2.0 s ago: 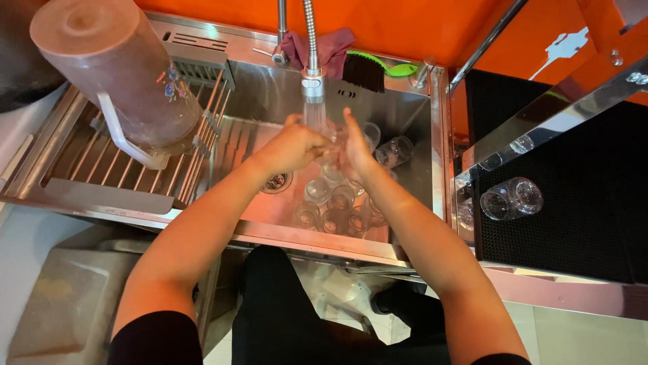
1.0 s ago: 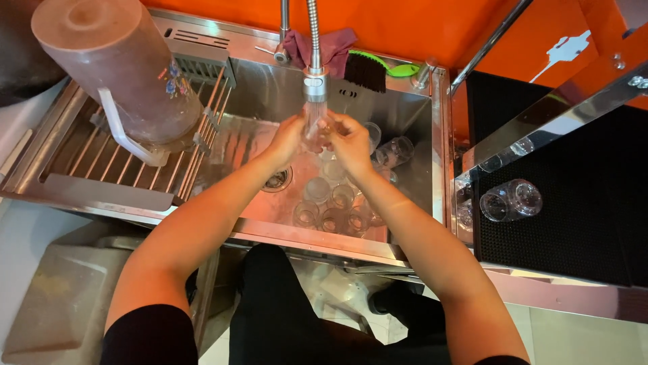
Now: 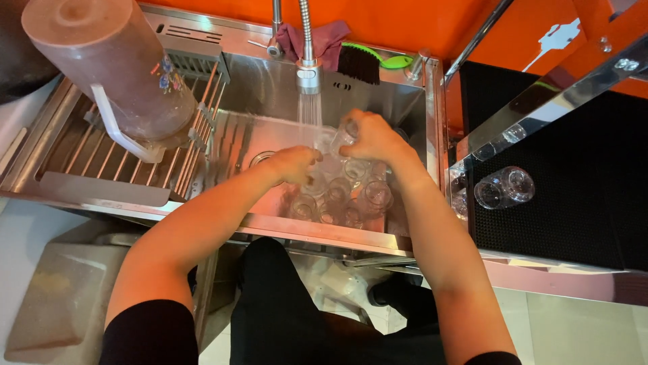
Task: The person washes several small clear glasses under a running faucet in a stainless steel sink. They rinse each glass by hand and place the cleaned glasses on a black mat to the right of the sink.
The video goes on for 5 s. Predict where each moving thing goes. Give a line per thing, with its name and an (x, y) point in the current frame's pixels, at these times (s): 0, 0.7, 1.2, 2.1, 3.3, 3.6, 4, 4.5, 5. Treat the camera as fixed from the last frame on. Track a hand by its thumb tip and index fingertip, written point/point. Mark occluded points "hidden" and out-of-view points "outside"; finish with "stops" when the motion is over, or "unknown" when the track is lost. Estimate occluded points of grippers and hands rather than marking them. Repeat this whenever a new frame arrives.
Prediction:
small clear glass: (344, 137) (350, 108) (356, 110) (412, 165) (512, 156) stops
small clear glass: hidden (372, 190) (353, 179) (318, 176) (316, 166) (311, 164) (317, 153) (318, 143) (320, 136)
left hand: (313, 182)/(319, 161) (367, 212)/(372, 191) (352, 203)/(362, 173) (328, 180)/(330, 165) (326, 174)/(332, 153) (323, 172)/(323, 153) (323, 158)/(314, 144) (322, 137)/(310, 131) (326, 132)/(320, 133)
right hand: (336, 153)/(343, 123) (330, 125)/(347, 96) (336, 119)/(359, 99) (392, 186)/(424, 142) (494, 163)/(527, 138) (480, 184)/(508, 155) (313, 181)/(323, 137) (303, 162)/(314, 137) (304, 144)/(323, 123)

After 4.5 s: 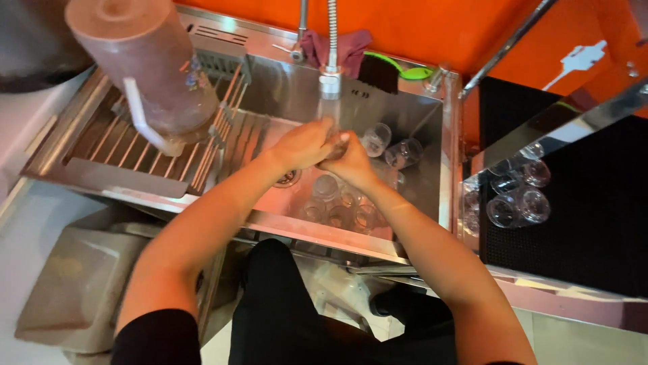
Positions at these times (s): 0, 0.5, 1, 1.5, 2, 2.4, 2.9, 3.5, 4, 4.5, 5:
left hand: (338, 143)/(327, 136) (341, 138)/(336, 138) (340, 140)/(334, 151) (331, 142)/(330, 150) (342, 137)/(348, 146) (335, 130)/(339, 142) (335, 134)/(336, 134) (341, 158)/(327, 162) (336, 153)/(336, 156) (338, 130)/(340, 138) (337, 153)/(327, 154)
right hand: (317, 165)/(329, 142) (319, 148)/(339, 129) (317, 156)/(336, 124) (315, 152)/(333, 141) (346, 118)/(335, 134) (343, 118)/(339, 126) (335, 127)/(337, 129) (346, 126)/(343, 136) (351, 119)/(334, 132) (344, 118)/(343, 129) (346, 126)/(342, 130)

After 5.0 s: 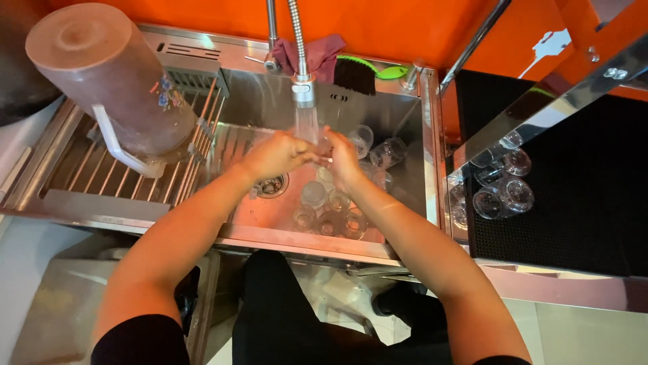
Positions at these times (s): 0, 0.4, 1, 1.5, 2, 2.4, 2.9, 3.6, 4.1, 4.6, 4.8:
small clear glass: (320, 150) (317, 143) (310, 133) (304, 140) (320, 141) (361, 120) (370, 117) (353, 131) (487, 198) (561, 176) (546, 171)
small clear glass: hidden hidden hidden hidden hidden hidden hidden (292, 160) (314, 166) stops
left hand: (318, 160)/(308, 162) (316, 146)/(313, 145) (305, 128)/(306, 135) (298, 116)/(300, 139) (306, 139)/(312, 149) (332, 188)/(338, 177) (350, 152)/(352, 152) (304, 166)/(301, 169) (317, 173)/(314, 170) (320, 181)/(323, 167) (318, 179)/(323, 166)
right hand: (325, 131)/(322, 136) (328, 122)/(320, 132) (339, 115)/(296, 130) (290, 154)/(305, 124) (310, 133)/(317, 125) (348, 124)/(371, 99) (358, 113)/(381, 102) (337, 157)/(359, 127) (450, 215)/(495, 178) (544, 187)/(587, 165) (531, 185)/(568, 166)

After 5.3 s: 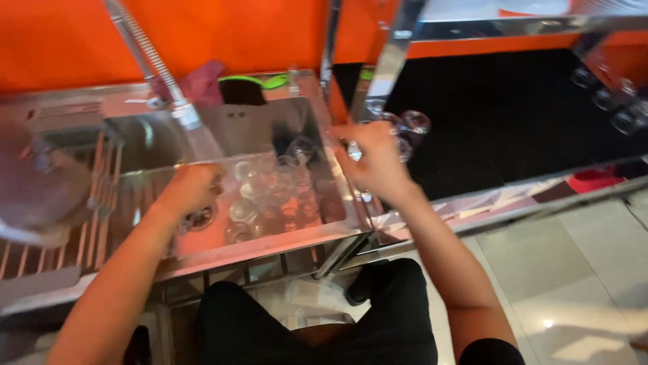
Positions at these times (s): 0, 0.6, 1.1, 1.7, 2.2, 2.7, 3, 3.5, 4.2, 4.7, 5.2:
small clear glass: (211, 180) (227, 167) (226, 165) (216, 167) (219, 165) (212, 164) (222, 170) (221, 161) (215, 163) (213, 168) (221, 172)
left hand: (218, 190)/(219, 181) (219, 181)/(220, 176) (216, 157)/(225, 162) (197, 152)/(222, 164) (196, 147)/(217, 157) (197, 145)/(209, 150) (213, 148)/(225, 157) (211, 142)/(222, 153) (196, 138)/(212, 155) (194, 141)/(222, 151) (216, 153)/(229, 159)
right hand: (331, 149)/(331, 133) (232, 187)/(223, 153) (222, 182)/(225, 148) (209, 161)/(210, 142) (206, 153)/(217, 144) (208, 161)/(207, 141) (208, 154)/(209, 141) (212, 150)/(217, 143) (209, 160)/(208, 145) (202, 159)/(202, 150) (214, 163)/(219, 153)

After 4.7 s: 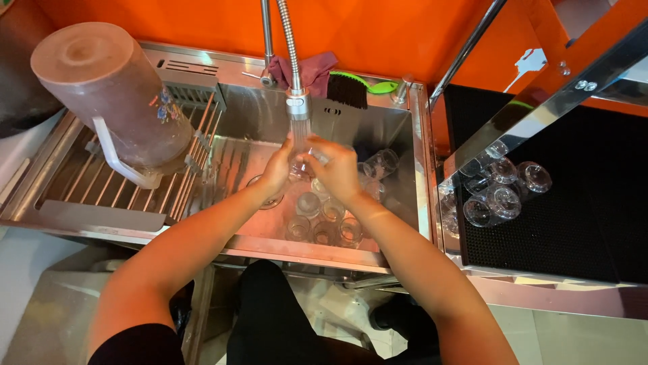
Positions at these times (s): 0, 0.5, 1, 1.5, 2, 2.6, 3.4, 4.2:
small clear glass: (302, 164) (305, 168) (311, 165) (300, 169) (305, 158) (306, 162) (316, 161) (316, 162)
left hand: (291, 132)/(312, 148) (307, 149)/(316, 159) (320, 190)/(309, 160) (310, 163)/(291, 168) (300, 134)/(312, 140) (323, 179)/(314, 145) (317, 151)/(311, 154) (323, 158)/(325, 165)
right hand: (296, 155)/(298, 145) (302, 158)/(309, 149) (325, 160)/(319, 149) (295, 184)/(291, 155) (293, 160)/(311, 142) (319, 140)/(304, 156) (327, 138)/(318, 154) (328, 141)/(318, 150)

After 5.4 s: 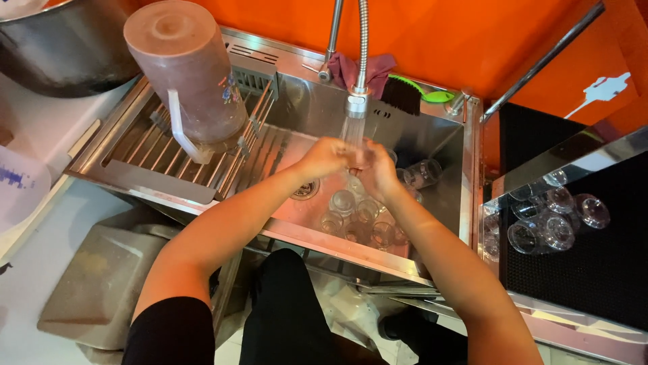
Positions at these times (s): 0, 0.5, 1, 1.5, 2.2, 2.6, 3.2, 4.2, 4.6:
small clear glass: (357, 159) (363, 166) (361, 161) (348, 145) (347, 148) (381, 160) (397, 140) (457, 178) outside
small clear glass: hidden hidden hidden hidden hidden hidden (331, 211) (340, 184) (349, 170)
left hand: (353, 162)/(357, 158) (360, 174)/(361, 173) (354, 166)/(356, 167) (333, 125)/(339, 139) (344, 119)/(359, 142) (348, 170)/(349, 174) (341, 212)/(337, 207) (344, 192)/(344, 181) (347, 179)/(342, 173)
right hand: (368, 140)/(359, 142) (375, 138)/(358, 155) (386, 135)/(360, 145) (340, 154)/(359, 123) (350, 146)/(356, 128) (369, 178)/(379, 150) (387, 157)/(403, 127) (442, 200)/(470, 152) (625, 266)/outside

